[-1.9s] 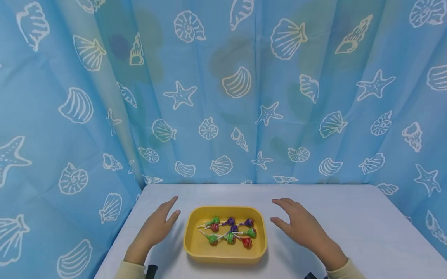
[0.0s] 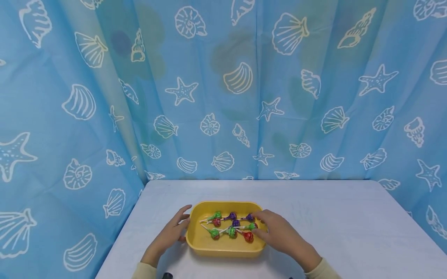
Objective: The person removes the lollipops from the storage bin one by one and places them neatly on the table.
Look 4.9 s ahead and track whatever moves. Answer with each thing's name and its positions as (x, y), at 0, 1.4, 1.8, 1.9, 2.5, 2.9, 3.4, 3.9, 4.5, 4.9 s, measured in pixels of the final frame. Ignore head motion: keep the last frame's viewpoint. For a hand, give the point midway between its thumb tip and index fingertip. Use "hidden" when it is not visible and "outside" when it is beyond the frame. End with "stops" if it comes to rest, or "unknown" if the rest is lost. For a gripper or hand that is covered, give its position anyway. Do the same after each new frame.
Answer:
red lollipop: (248, 236) (247, 236) (246, 234) (247, 234) (247, 231) (248, 227) (249, 226) (253, 224) (264, 223) (275, 222)
right hand: (253, 221) (250, 234) (249, 233) (249, 233) (249, 230) (248, 226) (249, 223) (254, 222) (265, 219) (276, 218)

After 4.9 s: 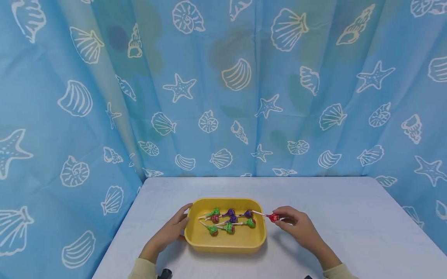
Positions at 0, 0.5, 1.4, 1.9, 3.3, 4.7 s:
red lollipop: (273, 218) (285, 218) (288, 221) (289, 221) (292, 221) (292, 221)
right hand: (274, 214) (286, 214) (291, 218) (291, 216) (254, 216) (236, 226)

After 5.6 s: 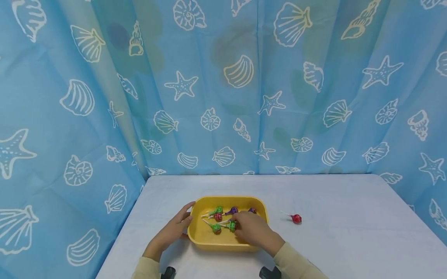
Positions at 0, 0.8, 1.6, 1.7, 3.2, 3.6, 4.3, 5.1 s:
green lollipop: (232, 226) (231, 226) (239, 221) (239, 220) (256, 215) (263, 215) (278, 215) (292, 219)
right hand: (236, 224) (234, 225) (241, 220) (241, 220) (257, 214) (265, 214) (278, 214) (292, 217)

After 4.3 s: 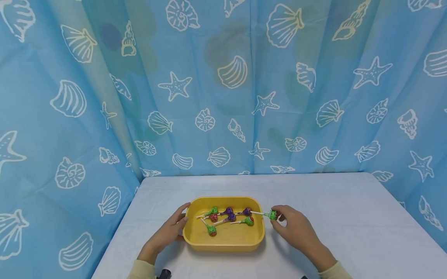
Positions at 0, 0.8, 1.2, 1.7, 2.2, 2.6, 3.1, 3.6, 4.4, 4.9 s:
green lollipop: (272, 215) (287, 218) (292, 222) (293, 224) (291, 225) stops
right hand: (273, 213) (287, 216) (292, 219) (293, 222) (292, 223) (291, 224) (292, 225) (291, 220) (276, 216) (261, 213)

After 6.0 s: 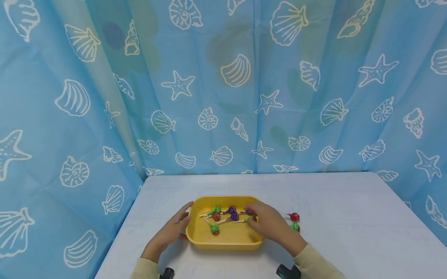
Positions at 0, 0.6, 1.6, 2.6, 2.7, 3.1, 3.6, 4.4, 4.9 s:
purple lollipop: (234, 216) (234, 216) (235, 216) (234, 217) (234, 217) (235, 216) (237, 215) (241, 216) (243, 217)
right hand: (247, 212) (240, 214) (236, 214) (235, 215) (235, 215) (237, 215) (237, 214) (240, 214) (243, 214)

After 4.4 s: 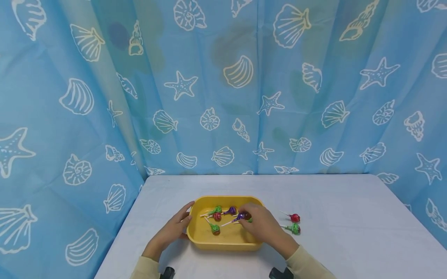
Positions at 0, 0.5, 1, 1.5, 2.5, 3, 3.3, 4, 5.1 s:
purple lollipop: (242, 216) (244, 217) (251, 217) (261, 217) (286, 222) (292, 225) (299, 228) (301, 236) (298, 236)
right hand: (241, 214) (244, 214) (252, 214) (260, 214) (285, 218) (289, 221) (295, 225) (297, 234) (296, 235)

